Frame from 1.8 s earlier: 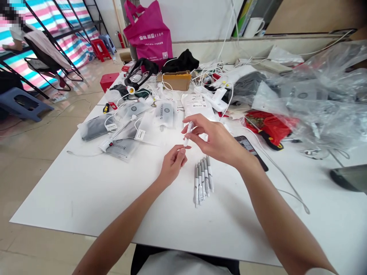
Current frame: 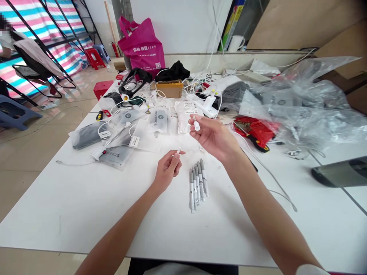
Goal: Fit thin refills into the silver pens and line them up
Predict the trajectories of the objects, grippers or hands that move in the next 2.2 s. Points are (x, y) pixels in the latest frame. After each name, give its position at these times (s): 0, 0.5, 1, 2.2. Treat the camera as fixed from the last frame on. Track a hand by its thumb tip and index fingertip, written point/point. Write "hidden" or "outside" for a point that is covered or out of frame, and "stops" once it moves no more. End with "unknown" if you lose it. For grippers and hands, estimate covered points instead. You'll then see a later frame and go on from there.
white pen barrel: (196, 125) (186, 132) (187, 135) (172, 162)
silver pen grip with refill: (174, 159) (170, 159) (169, 166) (172, 171)
left hand: (179, 155)/(184, 155) (174, 151)/(181, 152) (171, 148)/(177, 150) (167, 147)/(170, 148)
right hand: (194, 116)/(192, 118) (185, 125)/(185, 124) (177, 139)/(175, 140) (171, 162)/(165, 164)

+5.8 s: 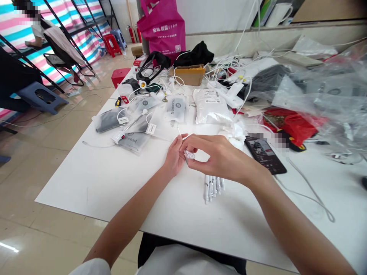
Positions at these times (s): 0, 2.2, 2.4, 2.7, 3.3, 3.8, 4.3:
right hand: (192, 157)/(190, 157) (193, 160)/(188, 159) (194, 161)/(187, 161) (193, 162)/(188, 160) (193, 157)/(189, 156) (189, 154)/(189, 153) (186, 152)/(189, 154)

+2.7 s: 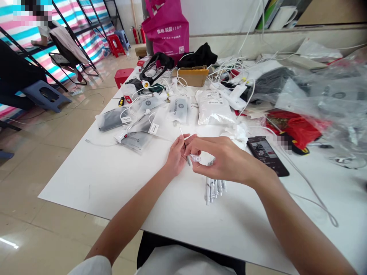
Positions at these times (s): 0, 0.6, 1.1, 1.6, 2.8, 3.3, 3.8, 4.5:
white pen barrel: (194, 158) (194, 153) (191, 152) (188, 151) (215, 115) (206, 128) (211, 159) (217, 157)
silver pen grip with refill: hidden (190, 160) (190, 162) (191, 162) (193, 166) (190, 168) (195, 174) (201, 159)
right hand: (196, 162)/(191, 160) (196, 158)/(191, 156) (191, 155)/(191, 154) (188, 152)/(191, 154) (209, 120)/(215, 106) (203, 134)/(205, 122) (214, 158)/(214, 153) (219, 160)/(216, 157)

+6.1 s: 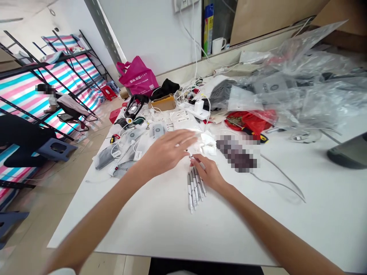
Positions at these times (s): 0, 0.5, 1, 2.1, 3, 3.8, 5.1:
white pen barrel: (193, 158) (181, 164) (171, 169) (169, 167) (175, 167) (185, 166) (187, 169)
silver pen grip with refill: hidden (169, 157) (159, 153) (166, 153) (165, 154) (160, 157) (173, 161)
left hand: (183, 153)/(192, 147) (174, 160)/(177, 159) (164, 158)/(168, 160) (168, 159)/(172, 161) (167, 161)/(171, 161) (167, 159)/(169, 158) (179, 165)/(182, 164)
right hand: (193, 160)/(191, 161) (187, 170)/(184, 169) (205, 152)/(217, 142) (214, 154)/(217, 149) (174, 172)/(174, 166) (186, 170)/(185, 168) (185, 171)/(183, 168)

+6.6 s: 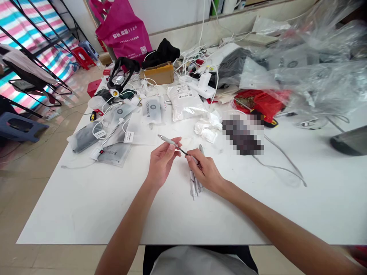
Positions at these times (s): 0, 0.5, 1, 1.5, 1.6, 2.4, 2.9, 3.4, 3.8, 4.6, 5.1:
white pen barrel: (195, 160) (194, 159) (194, 159) (194, 159) (194, 159) (192, 154) (193, 155) (190, 152) (193, 153) (187, 152) (188, 152)
silver pen grip with refill: (167, 140) (168, 139) (167, 139) (168, 139) (169, 139) (178, 146) (176, 144) (177, 144) (176, 146) stops
left hand: (174, 144)/(180, 139) (173, 144)/(181, 138) (172, 142)/(178, 137) (173, 143)/(179, 138) (175, 143)/(181, 140) (186, 151)/(188, 149) (184, 150)/(186, 147) (181, 148)/(183, 141) (176, 145)/(178, 143) (171, 143)/(176, 137) (170, 143)/(172, 144)
right hand: (188, 158)/(187, 159) (188, 158)/(186, 160) (188, 158)/(186, 159) (187, 157)/(187, 159) (187, 157)/(187, 159) (188, 156)/(188, 155) (188, 154)/(190, 155) (190, 152)/(189, 156) (189, 154)/(190, 155) (189, 151)/(188, 159) (190, 149)/(189, 157)

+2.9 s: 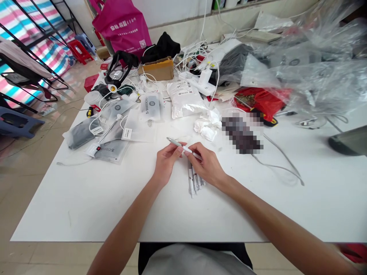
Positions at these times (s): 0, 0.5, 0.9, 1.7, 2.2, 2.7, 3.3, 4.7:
white pen barrel: (192, 153) (189, 150) (192, 151) (186, 150) (187, 150) (207, 145) (208, 146) hidden
silver pen grip with refill: (175, 142) (176, 141) (175, 144) (175, 144) (175, 145) (200, 151) (201, 152) hidden
left hand: (183, 148)/(185, 145) (180, 146)/(182, 139) (175, 143)/(177, 141) (170, 140)/(174, 135) (169, 141)/(171, 142) (167, 140)/(177, 141) (166, 140)/(176, 144) (206, 176)/(212, 158)
right hand: (187, 152)/(188, 153) (189, 150)/(188, 154) (187, 152)/(188, 153) (188, 149)/(186, 157) (189, 147)/(187, 155) (220, 123)/(216, 135) (229, 124)/(226, 141) (208, 178)/(204, 159)

